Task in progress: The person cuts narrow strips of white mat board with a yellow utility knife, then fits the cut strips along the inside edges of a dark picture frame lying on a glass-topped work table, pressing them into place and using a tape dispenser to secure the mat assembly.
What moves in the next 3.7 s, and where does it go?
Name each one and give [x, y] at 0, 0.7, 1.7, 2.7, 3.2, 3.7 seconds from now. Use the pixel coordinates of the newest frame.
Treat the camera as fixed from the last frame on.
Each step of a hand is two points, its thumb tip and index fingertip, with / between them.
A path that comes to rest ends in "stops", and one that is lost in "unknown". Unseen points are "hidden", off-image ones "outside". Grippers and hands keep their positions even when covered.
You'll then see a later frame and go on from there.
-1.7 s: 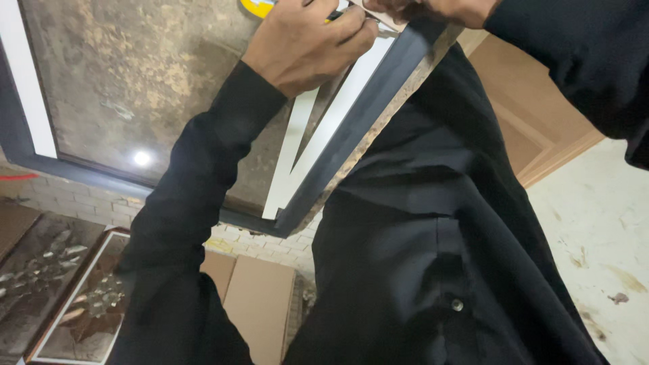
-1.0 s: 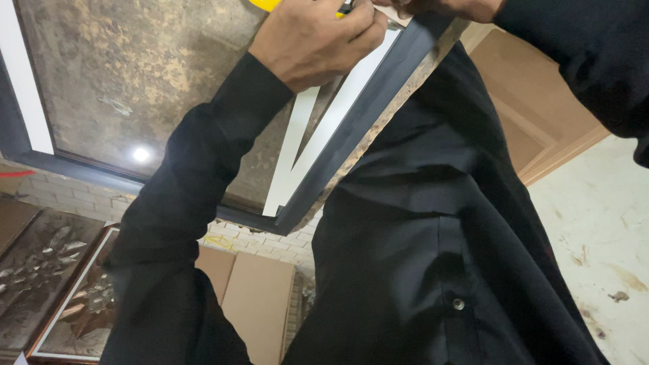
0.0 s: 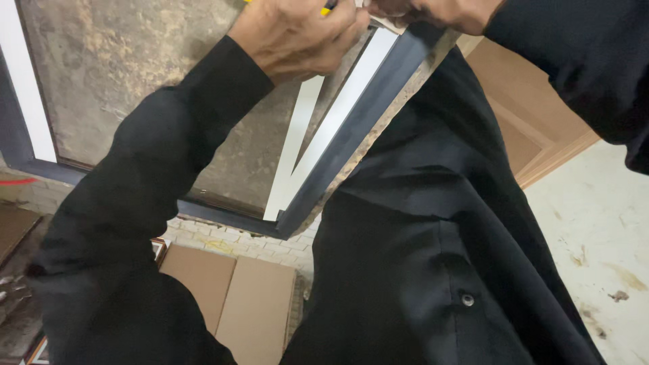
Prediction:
yellow utility knife: [324, 10] [265, 5] [242, 1] [253, 3] [263, 9] [268, 13]
thin wooden stick: [387, 22] [382, 22] [372, 11] [387, 20] [378, 15] [382, 18]
left hand: [342, 22]/outside [346, 32]/[360, 18] [337, 21]/[341, 9] [350, 21]/[358, 2] [352, 33]/[358, 19] [349, 31]/[363, 16]
right hand: [400, 22]/[390, 25] [391, 7]/[383, 16] [406, 10]/[392, 13] [402, 4]/[396, 12] outside/[401, 12] outside/[397, 15]

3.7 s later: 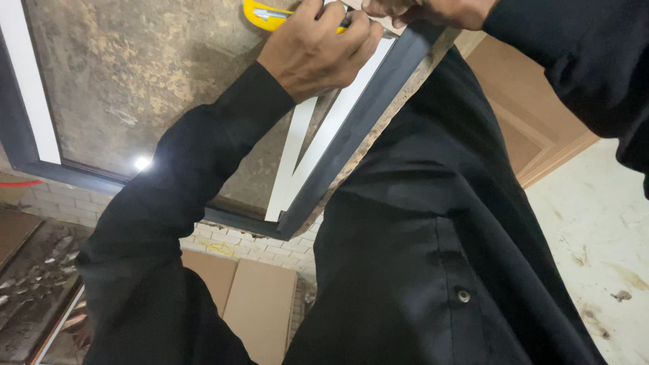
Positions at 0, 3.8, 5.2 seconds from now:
yellow utility knife: [270, 16] [266, 17] [193, 53]
thin wooden stick: [381, 20] [377, 18] outside
left hand: [349, 33]/[363, 18] [354, 35]/[359, 21] [294, 42]/[302, 17]

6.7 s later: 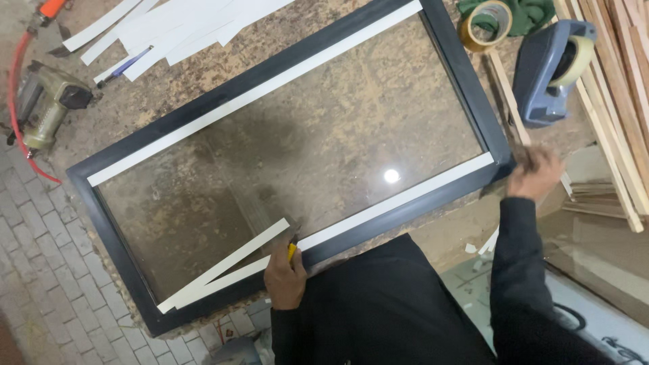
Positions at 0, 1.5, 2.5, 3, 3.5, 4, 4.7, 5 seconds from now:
thin wooden stick: [510, 99] hidden hidden hidden hidden [515, 113] stops
long white mat strip: [390, 204] [394, 201] [396, 201] [399, 199] stops
white mat strip offcut: hidden hidden [234, 287] [240, 296] [263, 256] [296, 244] stops
left hand: [297, 250]/[288, 237] [251, 250]/[246, 244] [274, 256]/[272, 257] [276, 265]/[273, 265] [258, 262]/[257, 259] [307, 247]/[298, 241] [311, 244]/[302, 244] [310, 246]/[304, 245]
right hand: [526, 152]/[526, 144] [327, 239]/[318, 229] [330, 237]/[320, 228] [329, 234]/[326, 224] [330, 234]/[329, 224] [326, 237]/[325, 229] [439, 190]/[474, 170] [438, 189]/[488, 159]

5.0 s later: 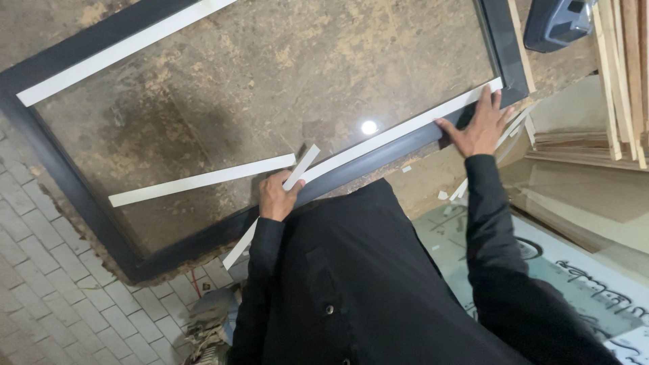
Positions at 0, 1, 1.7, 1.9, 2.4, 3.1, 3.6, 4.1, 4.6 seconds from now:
long white mat strip: [404, 129] [404, 129] [404, 129] [404, 129] [407, 124] [390, 135] [388, 136] [383, 136] [383, 140]
short white mat strip: [203, 180] [203, 180] [203, 180] [203, 180] [195, 167] stops
white mat strip offcut: [289, 184] [250, 158] hidden hidden hidden hidden hidden hidden hidden
left hand: [304, 181]/[297, 181] [270, 152]/[261, 143] [222, 46]/outside [257, 156]/[231, 113] [240, 158]/[207, 140] [310, 167]/[271, 116] [299, 184]/[255, 129] [284, 174]/[255, 124] [318, 149]/[288, 105]
right hand: [436, 121]/[487, 89] [372, 94]/[352, 83] [303, 11]/outside [341, 132]/[335, 113] [353, 148]/[357, 136] [390, 135]/[396, 136] [386, 134]/[394, 137] [384, 136]/[392, 138] [384, 139]/[391, 141]

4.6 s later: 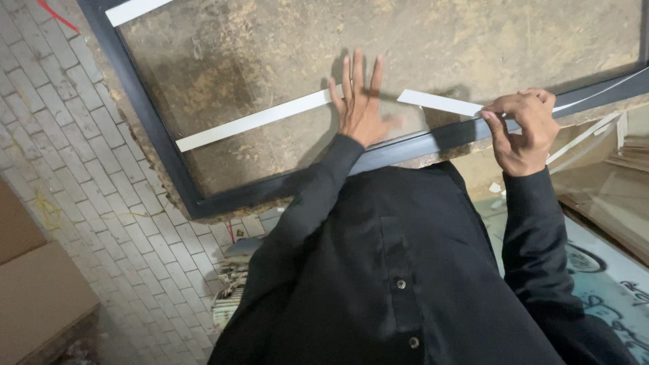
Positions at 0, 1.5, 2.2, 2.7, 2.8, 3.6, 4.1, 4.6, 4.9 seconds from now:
long white mat strip: [485, 112] [524, 96] [497, 64] [504, 70] [499, 72] [505, 88] [506, 96] stops
short white mat strip: [266, 118] [266, 118] [266, 118] [265, 120] [267, 125] [269, 139] [280, 165] stops
left hand: [393, 113]/[373, 58] outside [393, 166]/[402, 130] [324, 134]/[300, 103] [324, 139]/[299, 110] [310, 125]/[307, 118] [312, 155]/[321, 141] [325, 169]/[319, 151] [333, 175]/[320, 154]
right hand: [485, 111]/[496, 114] [529, 93]/[541, 88] [452, 87]/[456, 63] [435, 107]/[439, 79] [458, 101]/[472, 62] [533, 90]/[551, 70] [552, 99]/[569, 80] [554, 98]/[573, 79] [443, 131]/[452, 94]

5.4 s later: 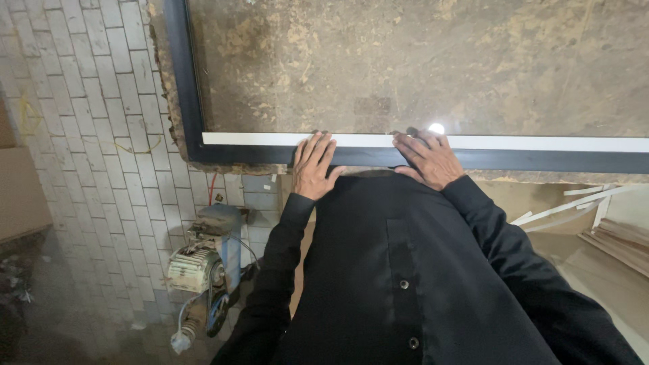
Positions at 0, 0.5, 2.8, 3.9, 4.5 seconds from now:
long white mat strip: [517, 143] [476, 142] hidden [456, 138] [456, 138]
short white mat strip: [290, 139] [285, 138] [294, 138] [332, 137] [332, 137]
left hand: [342, 166]/[333, 141] [344, 168]/[339, 142] [244, 141]/[210, 135] outside outside

